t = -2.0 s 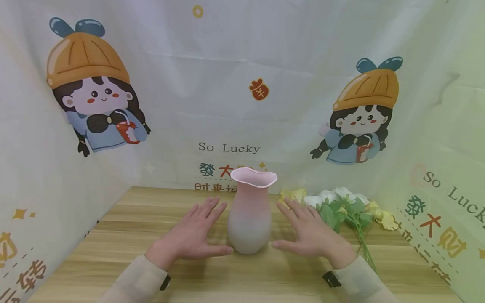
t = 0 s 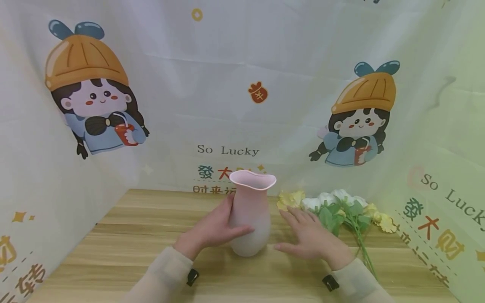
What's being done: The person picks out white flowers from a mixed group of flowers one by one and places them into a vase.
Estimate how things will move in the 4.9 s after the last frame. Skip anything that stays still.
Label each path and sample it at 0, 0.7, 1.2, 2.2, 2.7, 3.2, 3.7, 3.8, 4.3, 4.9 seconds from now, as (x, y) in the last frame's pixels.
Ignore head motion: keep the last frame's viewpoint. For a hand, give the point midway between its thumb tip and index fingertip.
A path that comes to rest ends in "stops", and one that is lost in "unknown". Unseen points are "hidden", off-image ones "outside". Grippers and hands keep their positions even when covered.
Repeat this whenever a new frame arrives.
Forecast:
white rose with leafy stem: (336, 217) (336, 217) (334, 213) (333, 214) (332, 214) (328, 211) stops
right hand: (270, 220) (308, 222) (321, 233) (323, 233) (322, 231) (321, 227) stops

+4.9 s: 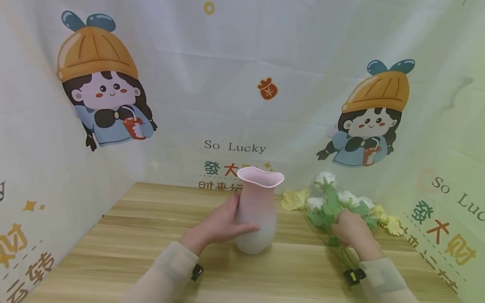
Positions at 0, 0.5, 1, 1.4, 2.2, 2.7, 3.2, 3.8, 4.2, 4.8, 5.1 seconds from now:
white rose with leafy stem: (333, 208) (333, 205) (332, 200) (333, 193) (335, 177) (333, 168) (329, 156) (314, 142) (310, 132) (356, 130) (370, 139)
right hand: (325, 225) (325, 223) (327, 220) (325, 213) (325, 196) (323, 189) (316, 177) (303, 168) (297, 162) (307, 154) (306, 153)

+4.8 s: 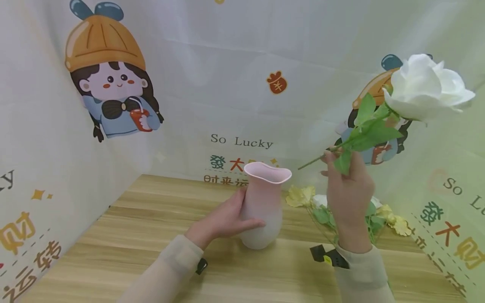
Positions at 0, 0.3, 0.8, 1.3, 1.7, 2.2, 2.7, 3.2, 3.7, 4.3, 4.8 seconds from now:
white rose with leafy stem: (370, 128) (386, 137) (354, 132) (317, 136) (298, 140) (283, 138) (279, 138) (257, 168) stops
right hand: (317, 151) (316, 150) (298, 158) (281, 165) (272, 170) (270, 171) (270, 173) (268, 172) (269, 172) (272, 170) (277, 167)

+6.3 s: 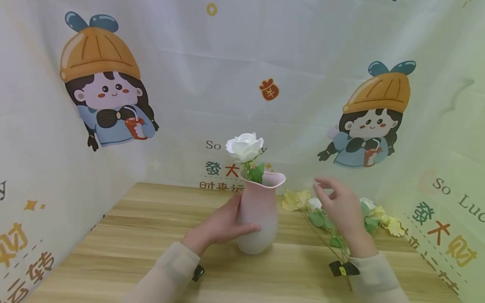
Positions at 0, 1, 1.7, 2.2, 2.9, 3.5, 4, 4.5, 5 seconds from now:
white rose with leafy stem: (325, 221) (325, 221) (331, 223) (331, 223) (332, 217) (334, 205) (333, 195) (332, 188) (333, 183)
right hand: (304, 181) (326, 224) (328, 232) (327, 234) (329, 226) (329, 211) (325, 204) (324, 193) (323, 190)

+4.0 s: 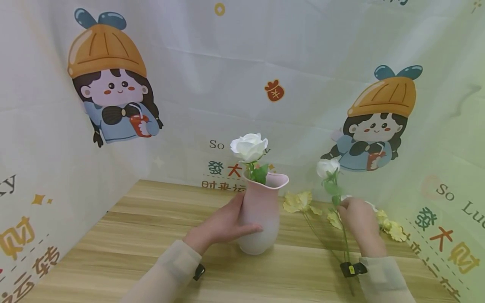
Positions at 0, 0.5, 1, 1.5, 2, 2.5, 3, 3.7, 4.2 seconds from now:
white rose with leafy stem: (336, 198) (336, 190) (337, 186) (336, 183) (333, 179) (331, 175) (330, 167) (320, 156) (310, 153)
right hand: (327, 206) (326, 196) (326, 193) (325, 190) (323, 188) (320, 185) (318, 179) (307, 169) (298, 167)

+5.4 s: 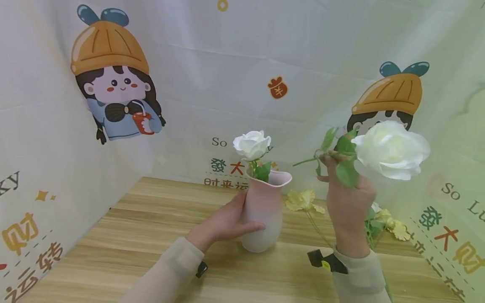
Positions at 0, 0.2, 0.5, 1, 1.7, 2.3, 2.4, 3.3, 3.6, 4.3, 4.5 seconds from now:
white rose with leafy stem: (347, 156) (346, 157) (339, 155) (337, 154) (300, 165) (289, 158) (287, 156) (280, 166) stops
right hand: (314, 157) (311, 158) (305, 158) (301, 160) (279, 167) (274, 173) (273, 172) (276, 168) (283, 165) (289, 165) (289, 165)

